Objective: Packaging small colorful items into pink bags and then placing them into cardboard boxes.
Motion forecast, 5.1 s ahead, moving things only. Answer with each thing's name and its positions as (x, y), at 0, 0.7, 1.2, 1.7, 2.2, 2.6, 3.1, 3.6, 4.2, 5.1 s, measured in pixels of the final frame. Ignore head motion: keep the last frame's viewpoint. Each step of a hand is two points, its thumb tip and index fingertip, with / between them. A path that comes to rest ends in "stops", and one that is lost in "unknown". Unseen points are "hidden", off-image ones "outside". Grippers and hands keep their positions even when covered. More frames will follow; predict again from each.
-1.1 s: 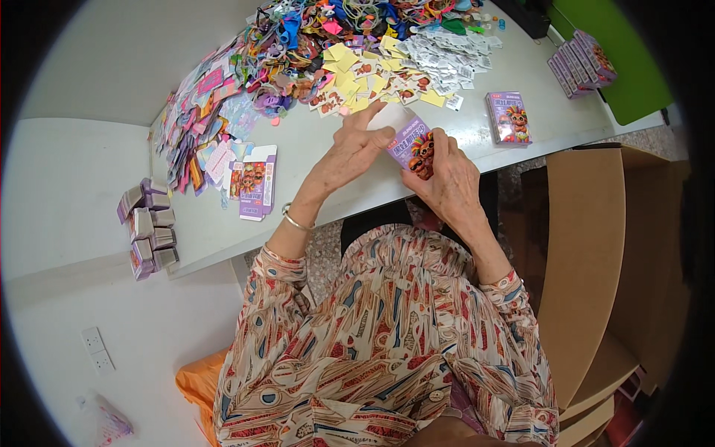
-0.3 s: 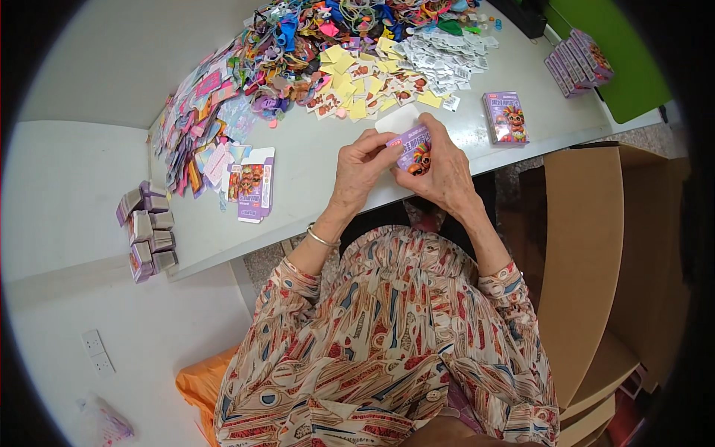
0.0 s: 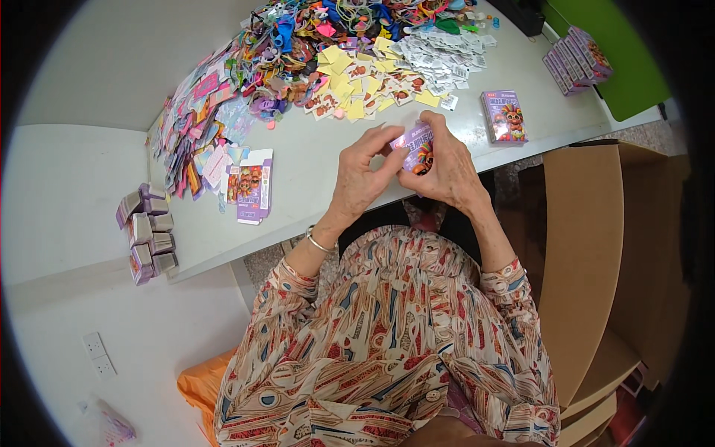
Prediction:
purple cartoon-printed box: (416, 150) (415, 163) (412, 167) (415, 169) (418, 162) (416, 165) (417, 165) (416, 167) (418, 169) (503, 127)
purple cartoon-printed box: (504, 116) (504, 116) (504, 116) (504, 116) (504, 116) (504, 116) (504, 116) (504, 116) (504, 116) (499, 101)
left hand: (404, 155)/(400, 132) (406, 147)/(412, 134) (399, 152)/(403, 136) (401, 172)/(407, 141) (389, 151)/(401, 148) (393, 154)/(402, 150) (398, 165)/(402, 154) (400, 165)/(405, 158) (416, 156)/(419, 142) (497, 82)/(492, 81)
right hand: (406, 167)/(424, 115) (409, 184)/(424, 122) (406, 190)/(418, 128) (402, 189)/(417, 129) (411, 182)/(427, 124) (411, 185)/(427, 125) (411, 186)/(425, 129) (411, 186)/(422, 132) (406, 183)/(424, 134) (492, 146)/(522, 118)

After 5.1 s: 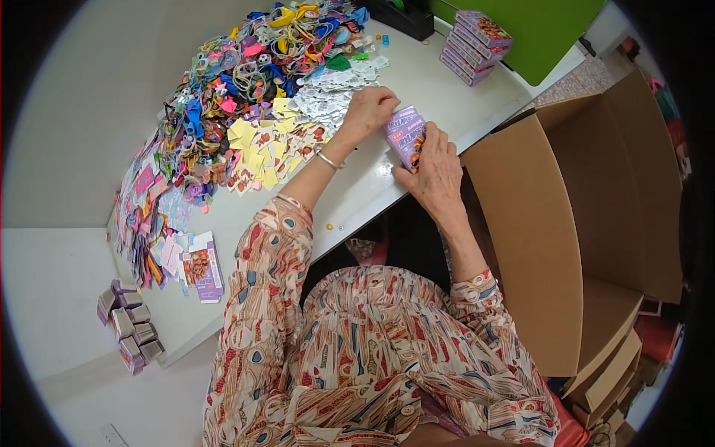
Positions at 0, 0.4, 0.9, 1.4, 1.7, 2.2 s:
purple cartoon-printed box: (411, 145) (418, 150) (389, 164) (388, 172) (389, 171) (391, 165)
purple cartoon-printed box: (402, 121) (393, 129) (362, 154) (360, 166) (361, 165) (375, 159)
left hand: (397, 102)/(393, 102) (393, 118)/(398, 108) (355, 146)/(359, 129) (356, 159)/(360, 143) (358, 159)/(362, 145) (370, 152)/(376, 127)
right hand: (406, 167)/(428, 129) (413, 171)/(431, 126) (387, 181)/(395, 136) (392, 189)/(391, 144) (392, 190)/(393, 143) (392, 186)/(398, 139)

